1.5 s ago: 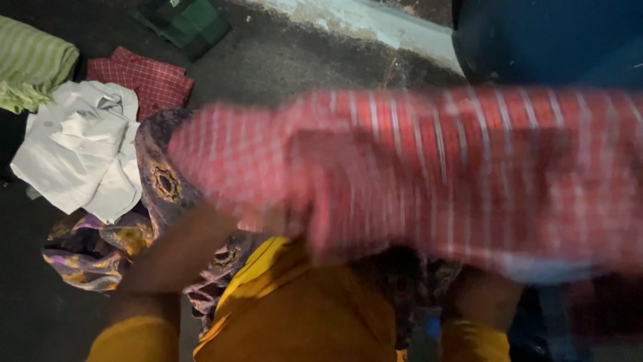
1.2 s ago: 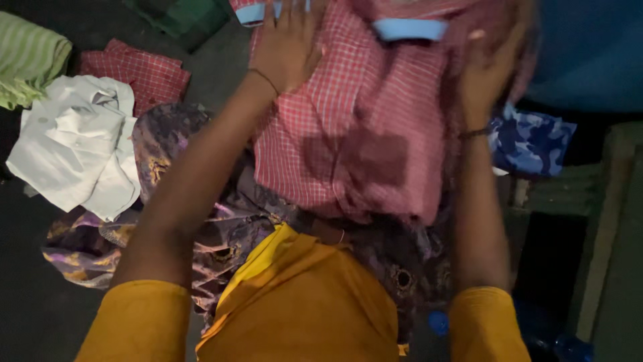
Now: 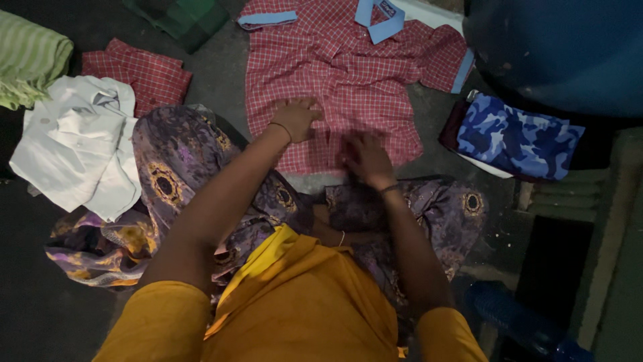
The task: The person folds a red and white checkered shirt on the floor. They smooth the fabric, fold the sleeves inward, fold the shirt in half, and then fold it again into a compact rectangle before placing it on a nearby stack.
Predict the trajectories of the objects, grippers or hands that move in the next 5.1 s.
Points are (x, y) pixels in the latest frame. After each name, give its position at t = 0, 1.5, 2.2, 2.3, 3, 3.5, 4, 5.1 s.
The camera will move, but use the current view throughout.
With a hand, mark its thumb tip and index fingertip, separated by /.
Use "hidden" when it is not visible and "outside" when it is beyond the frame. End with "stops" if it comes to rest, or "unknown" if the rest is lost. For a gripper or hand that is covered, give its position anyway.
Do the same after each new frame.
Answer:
left hand: (313, 135)/(321, 117) (360, 167)/(367, 155) (369, 229)/(391, 205) (369, 215)/(379, 187) (365, 142)/(375, 149) (324, 136)/(319, 141) (335, 143)/(341, 140) (321, 126)/(319, 112)
right hand: (344, 160)/(348, 137) (360, 143)/(337, 142) (345, 165)/(324, 167) (345, 159)/(326, 161) (393, 130)/(388, 125) (321, 158)/(329, 146) (347, 144)/(342, 150) (366, 136)/(363, 136)

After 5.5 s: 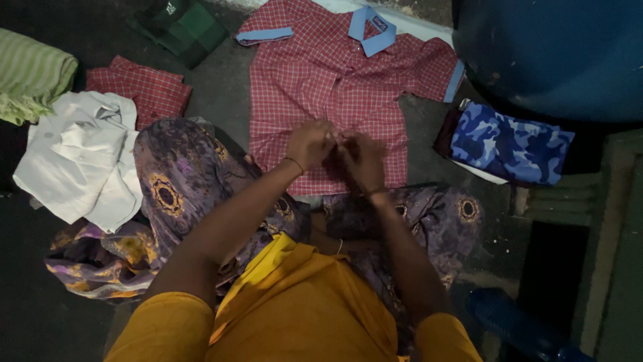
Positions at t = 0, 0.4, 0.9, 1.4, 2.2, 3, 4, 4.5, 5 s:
red checkered shirt with blue collar: (333, 96) (333, 96) (335, 96) (336, 96) (336, 95) (339, 95) (339, 96) (344, 97) (346, 99)
left hand: (332, 139)/(333, 135) (335, 145)/(335, 142) (345, 145)/(340, 143) (339, 147)/(330, 146) (338, 145)/(337, 145) (342, 147)/(338, 145) (341, 147)/(337, 145) (304, 88)/(302, 90) (238, 62)/(236, 58)
right hand: (343, 149)/(349, 139) (342, 150)/(344, 143) (349, 147)/(347, 144) (348, 146)/(349, 143) (348, 147)/(352, 146) (348, 148)/(346, 146) (347, 145)/(344, 147) (432, 128)/(425, 129) (464, 135)/(465, 133)

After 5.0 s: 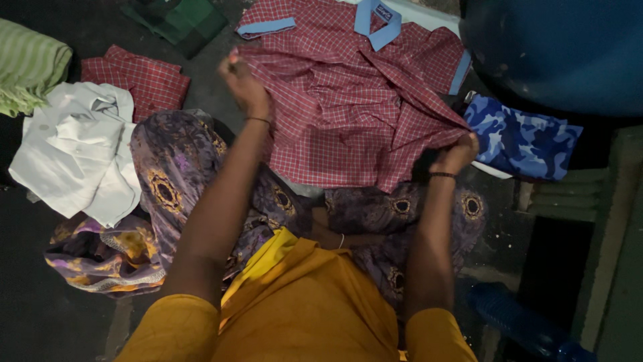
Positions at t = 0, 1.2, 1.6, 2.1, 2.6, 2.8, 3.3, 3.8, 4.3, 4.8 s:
red checkered shirt with blue collar: (347, 93) (337, 93) (338, 93) (340, 92) (339, 93) (341, 91) (339, 95) (345, 104) (344, 100) (346, 115)
left hand: (235, 55)/(234, 51) (291, 136)/(297, 101) (294, 165)/(304, 108) (281, 142)/(277, 136) (299, 135)/(302, 95) (301, 153)/(300, 98) (296, 119)/(288, 93) (300, 129)/(296, 126) (315, 146)/(312, 107) (317, 151)/(313, 103)
right hand: (467, 129)/(468, 127) (368, 127)/(388, 111) (367, 134)/(391, 116) (400, 156)/(407, 149) (311, 136)/(314, 114) (315, 136)/(325, 109) (391, 135)/(405, 119) (403, 146)/(411, 148) (322, 123)/(326, 103) (397, 118)/(407, 119)

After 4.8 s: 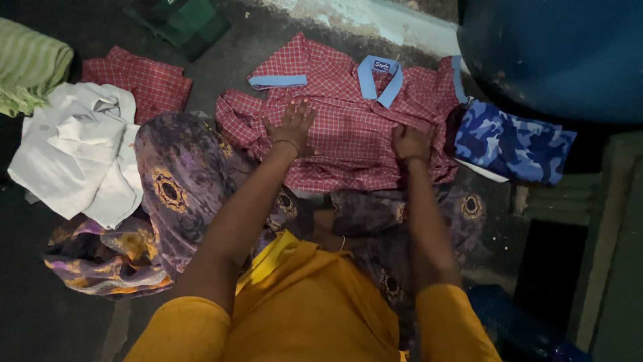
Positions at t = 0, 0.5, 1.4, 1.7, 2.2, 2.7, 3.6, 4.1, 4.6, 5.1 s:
red checkered shirt with blue collar: (347, 121) (349, 119) (350, 124) (359, 131) (359, 128) (361, 131) (346, 115) (345, 120) (341, 126) (338, 126)
left hand: (318, 157)/(314, 109) (293, 119)/(281, 101) (344, 162)/(342, 151) (329, 139)/(326, 117) (343, 151)/(350, 135) (338, 147)/(332, 156) (287, 111)/(278, 97) (324, 170)/(320, 170) (321, 206)/(324, 209) (314, 210)/(318, 213)
right hand: (397, 125)/(408, 125) (412, 133)/(426, 120) (339, 157)/(345, 150) (386, 132)/(392, 127) (356, 150)/(361, 134) (386, 141)/(396, 125) (404, 144)/(415, 147) (407, 140)/(411, 149) (388, 160)/(395, 161) (380, 182)/(383, 178)

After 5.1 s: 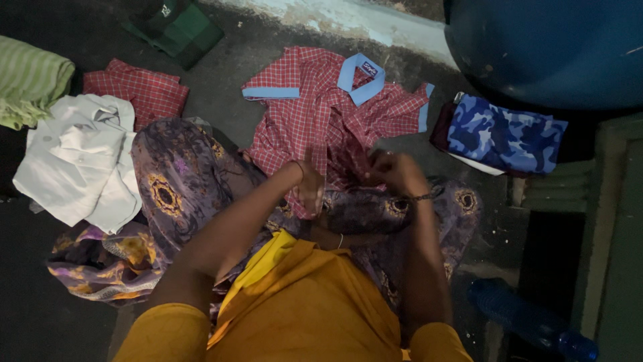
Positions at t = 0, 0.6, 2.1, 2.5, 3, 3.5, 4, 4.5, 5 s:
red checkered shirt with blue collar: (330, 123) (342, 120) (341, 117) (344, 116) (338, 113) (338, 111) (339, 114) (336, 113) (334, 112)
left hand: (310, 206)/(313, 210) (329, 112)/(329, 116) (325, 131)/(321, 122) (322, 137)/(325, 131) (365, 159)/(361, 147) (361, 144)/(360, 137) (337, 122)/(328, 138) (313, 90)/(309, 101) (289, 73)/(293, 79)
right hand: (371, 175)/(374, 171) (425, 125)/(415, 127) (377, 136)/(374, 134) (401, 131)/(403, 128) (377, 139)/(378, 133) (380, 132)/(378, 134) (366, 141)/(369, 137) (362, 146)/(362, 143) (379, 151)/(376, 140)

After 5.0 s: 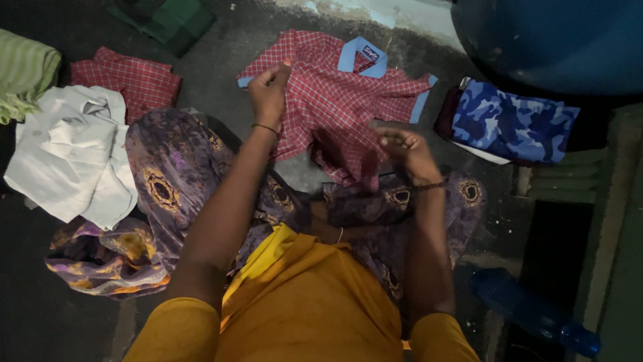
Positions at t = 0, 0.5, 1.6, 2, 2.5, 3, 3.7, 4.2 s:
left hand: (289, 64)/(293, 70) (284, 72)/(285, 89) (328, 132)/(327, 129) (336, 126)/(342, 121) (347, 133)/(349, 127) (345, 131)/(347, 124) (343, 130)/(345, 126) (348, 135)/(352, 130)
right hand: (382, 144)/(378, 133) (396, 137)/(390, 132) (371, 148)/(366, 147) (358, 137)/(355, 134) (360, 133)/(358, 133) (358, 133)/(355, 131) (360, 138)/(356, 135) (359, 141)/(355, 141)

